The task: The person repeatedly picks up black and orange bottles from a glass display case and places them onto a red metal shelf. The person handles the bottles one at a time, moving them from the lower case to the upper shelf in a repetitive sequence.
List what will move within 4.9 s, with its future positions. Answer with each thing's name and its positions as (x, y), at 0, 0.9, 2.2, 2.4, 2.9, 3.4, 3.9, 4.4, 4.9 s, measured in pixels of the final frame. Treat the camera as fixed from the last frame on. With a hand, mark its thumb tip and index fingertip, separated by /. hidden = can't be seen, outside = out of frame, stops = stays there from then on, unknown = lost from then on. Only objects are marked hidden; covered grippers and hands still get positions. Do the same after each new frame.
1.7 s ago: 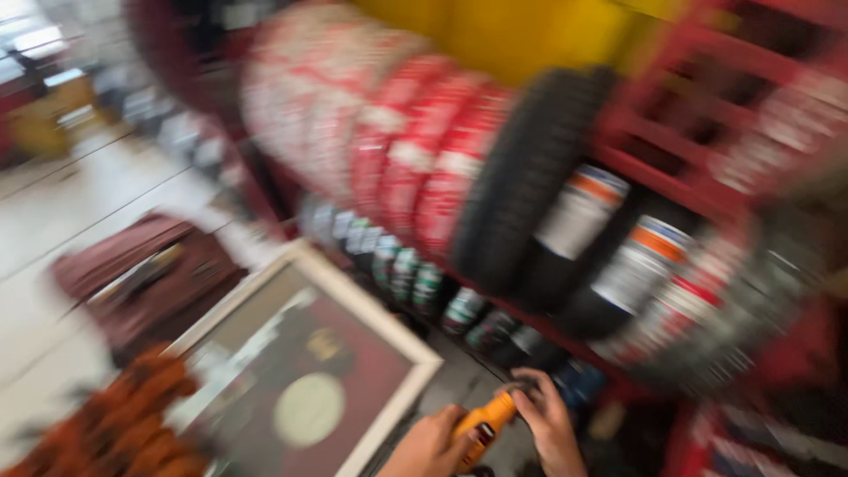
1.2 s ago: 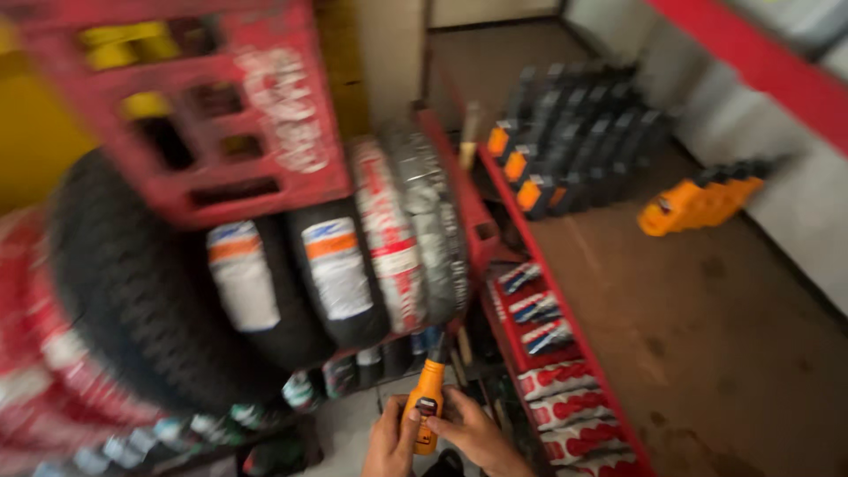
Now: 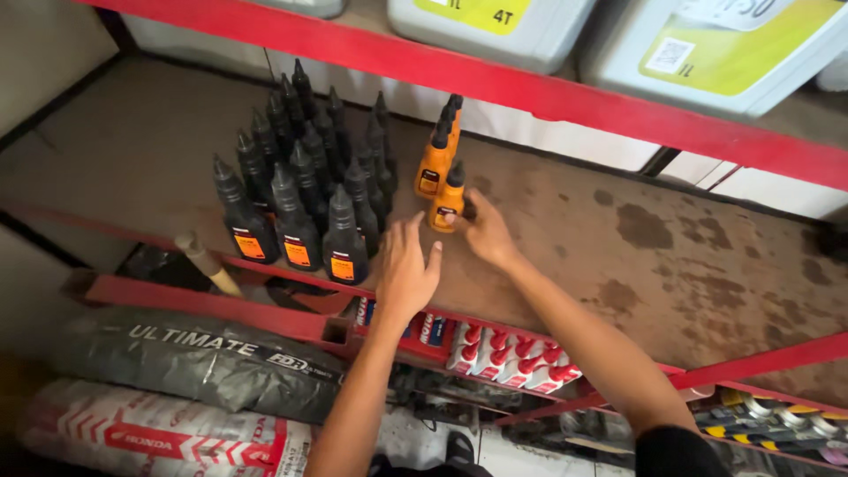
left hand: (438, 242)/(419, 208) (438, 245)/(421, 216) outside outside outside outside outside outside outside
right hand: (447, 214)/(452, 194) (437, 223)/(463, 199) (492, 426)/(473, 416) (485, 454)/(467, 450) outside outside outside outside outside

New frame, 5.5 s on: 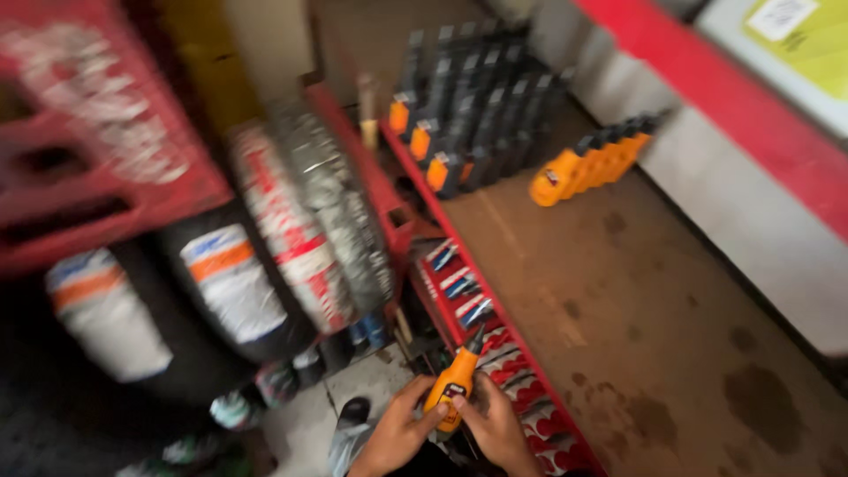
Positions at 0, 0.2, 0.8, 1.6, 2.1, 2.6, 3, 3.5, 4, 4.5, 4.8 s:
small orange bottle with black nozzle: (453, 386) (458, 359) (541, 232) (556, 185) stops
left hand: (446, 406)/(443, 387) (450, 378)/(452, 358) (515, 237)/(527, 210) (521, 232)/(530, 193) (516, 224)/(526, 189) (491, 243)/(486, 213) (408, 390)/(400, 364) outside outside outside outside
right hand: (456, 397)/(456, 376) (456, 382)/(463, 361) (521, 254)/(541, 246) (539, 216)/(570, 210) (461, 338)/(467, 319) (492, 425)/(496, 409) (476, 417)/(479, 400) (386, 461)/(382, 447) outside outside outside

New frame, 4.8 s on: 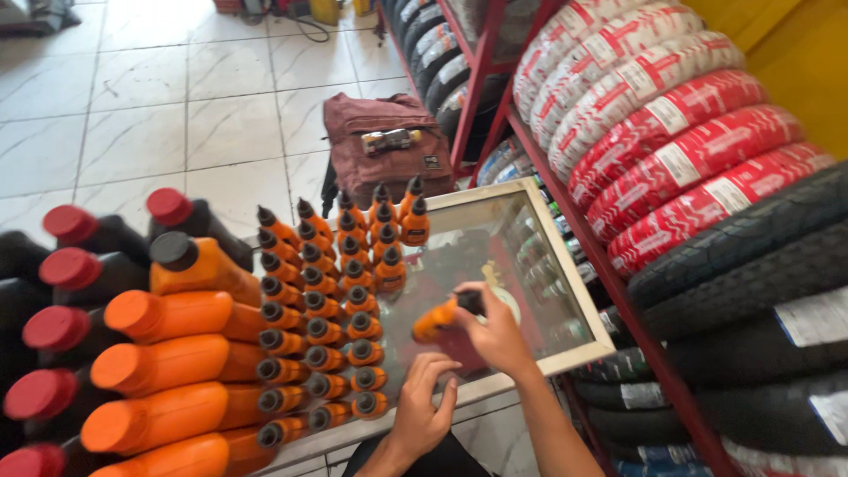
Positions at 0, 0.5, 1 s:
small orange bottle with black nozzle: (444, 317) (524, 404) outside
left hand: (455, 381)/(454, 363) (516, 421)/(518, 399) outside
right hand: (456, 312)/(458, 294) (555, 393)/(550, 375) outside

